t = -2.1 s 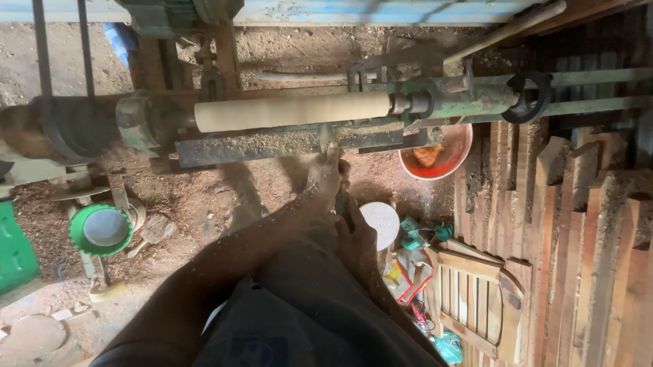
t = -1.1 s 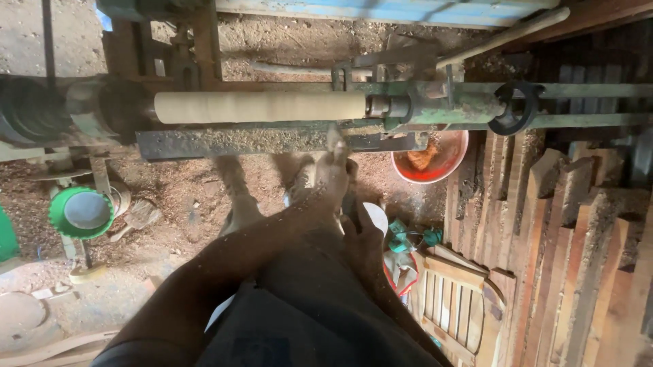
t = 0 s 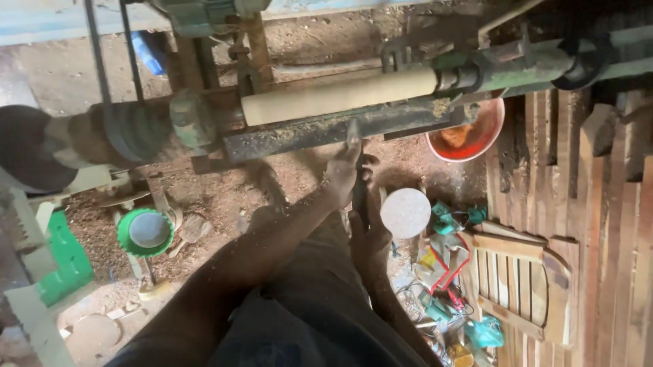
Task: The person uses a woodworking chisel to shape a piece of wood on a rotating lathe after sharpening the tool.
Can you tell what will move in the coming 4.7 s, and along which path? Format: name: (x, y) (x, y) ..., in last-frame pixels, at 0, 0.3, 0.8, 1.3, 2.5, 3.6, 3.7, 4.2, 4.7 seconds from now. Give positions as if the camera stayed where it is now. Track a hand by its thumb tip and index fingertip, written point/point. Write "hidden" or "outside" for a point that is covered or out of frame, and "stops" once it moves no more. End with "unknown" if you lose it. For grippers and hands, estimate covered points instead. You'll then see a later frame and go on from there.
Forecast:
woodturning chisel with dark handle: (358, 178) (352, 177) (345, 178) (340, 179) (334, 180) (332, 178) (332, 179) (329, 180) (327, 176)
left hand: (355, 141)/(369, 146) (347, 137)/(359, 151) (340, 138)/(353, 153) (333, 139)/(346, 154) (332, 137)/(346, 149) (337, 146)/(344, 150) (333, 145)/(342, 151) (327, 138)/(339, 152) (321, 139)/(338, 154)
right hand: (354, 214)/(369, 190) (350, 209)/(367, 187) (346, 211)/(363, 188) (342, 213)/(356, 191) (336, 215)/(351, 192) (336, 211)/(348, 191) (336, 210)/(348, 191) (333, 210)/(343, 188) (327, 209)/(334, 190)

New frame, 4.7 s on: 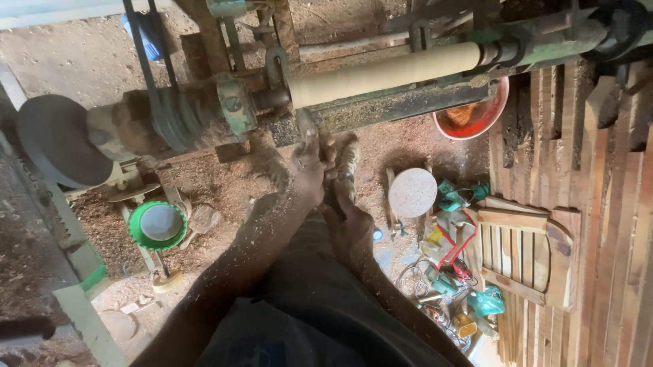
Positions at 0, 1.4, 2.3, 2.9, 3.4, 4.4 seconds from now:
woodturning chisel with dark handle: (324, 170) (326, 173) (335, 179) (335, 178) (334, 178) (329, 182)
left hand: (316, 133)/(334, 147) (264, 180)/(278, 191) (336, 147)/(338, 146) (324, 137)/(340, 153) (327, 138)/(342, 154) (320, 140)/(340, 156)
right hand: (328, 203)/(333, 183) (331, 208)/(340, 181) (335, 213)/(347, 188) (335, 213)/(350, 189) (335, 215)/(348, 189) (331, 217)/(343, 192)

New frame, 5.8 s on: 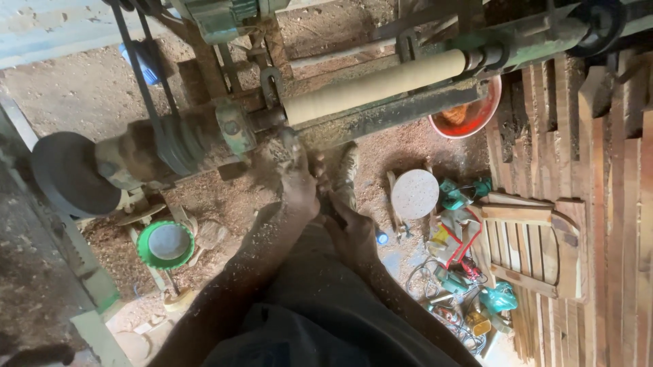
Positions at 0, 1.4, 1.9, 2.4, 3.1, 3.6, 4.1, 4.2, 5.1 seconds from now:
woodturning chisel with dark handle: (317, 185) (392, 174) (392, 175) (390, 176) (395, 175) stops
left hand: (302, 146)/(324, 158) (375, 137)/(391, 153) (373, 138)/(390, 157) (372, 142)/(390, 156) (379, 147)/(393, 152) (383, 137)/(395, 149) stops
right hand: (326, 217)/(334, 192) (400, 203)/(405, 176) (400, 205)/(405, 177) (400, 206)/(403, 179) (405, 207)/(411, 177) stops

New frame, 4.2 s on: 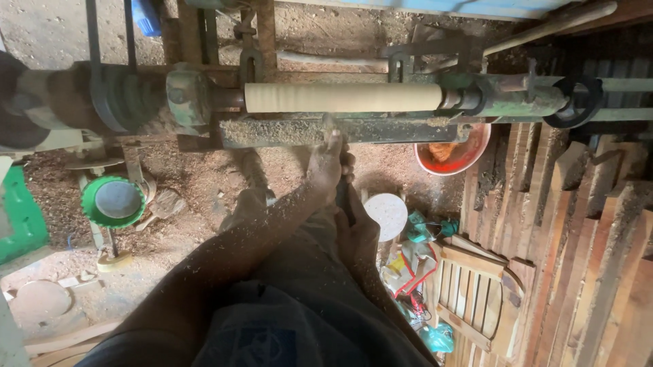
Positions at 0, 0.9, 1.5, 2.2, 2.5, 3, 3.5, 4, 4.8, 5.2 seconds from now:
woodturning chisel with dark handle: (340, 176) (341, 176) (345, 174) (346, 173) (347, 175) (347, 175) (348, 176) (348, 178) (351, 178) (353, 182)
right hand: (339, 211)/(353, 180) (340, 211)/(354, 183) (342, 211)/(357, 184) (343, 208)/(357, 180) (343, 209)/(360, 185) (341, 212)/(360, 189) (343, 211)/(360, 186) (344, 214)/(360, 189) (346, 214)/(363, 190) (351, 217)/(366, 194)

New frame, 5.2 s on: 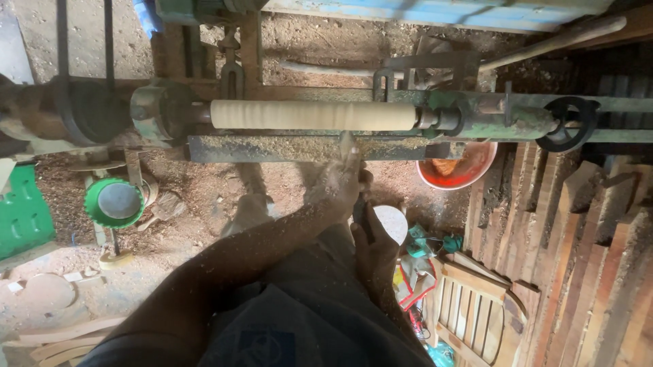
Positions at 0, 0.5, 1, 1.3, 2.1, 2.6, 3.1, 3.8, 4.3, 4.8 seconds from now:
left hand: (356, 154)/(363, 162) (370, 150)/(378, 171) (371, 142)/(381, 160) (366, 141)/(373, 157) (360, 148)/(368, 158) (362, 150)/(367, 161) (358, 147)/(364, 166) (357, 153)/(363, 163) (352, 157)/(362, 162) (356, 149)/(364, 164)

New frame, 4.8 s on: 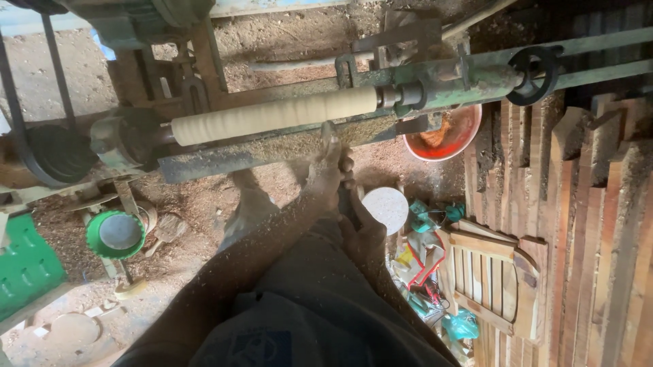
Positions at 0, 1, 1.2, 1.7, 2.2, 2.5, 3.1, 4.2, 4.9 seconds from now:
woodturning chisel with dark handle: (342, 181) (340, 181) (340, 181) (338, 178) (336, 174) (334, 175) (344, 172) (355, 170) (356, 171)
left hand: (340, 142)/(349, 156) (328, 156)/(346, 150) (324, 157)/(345, 152) (334, 136)/(344, 151) (328, 135)/(342, 150) (324, 133)/(339, 148) (332, 130)/(347, 146) (343, 131)/(358, 142) (343, 133)/(357, 146)
right hand: (341, 218)/(355, 192) (339, 217)/(354, 192) (341, 218)/(353, 190) (338, 215)/(352, 189) (340, 215)/(347, 180) (341, 211)/(349, 185) (349, 202)/(355, 175) (360, 197)/(374, 177) (362, 198)/(375, 178)

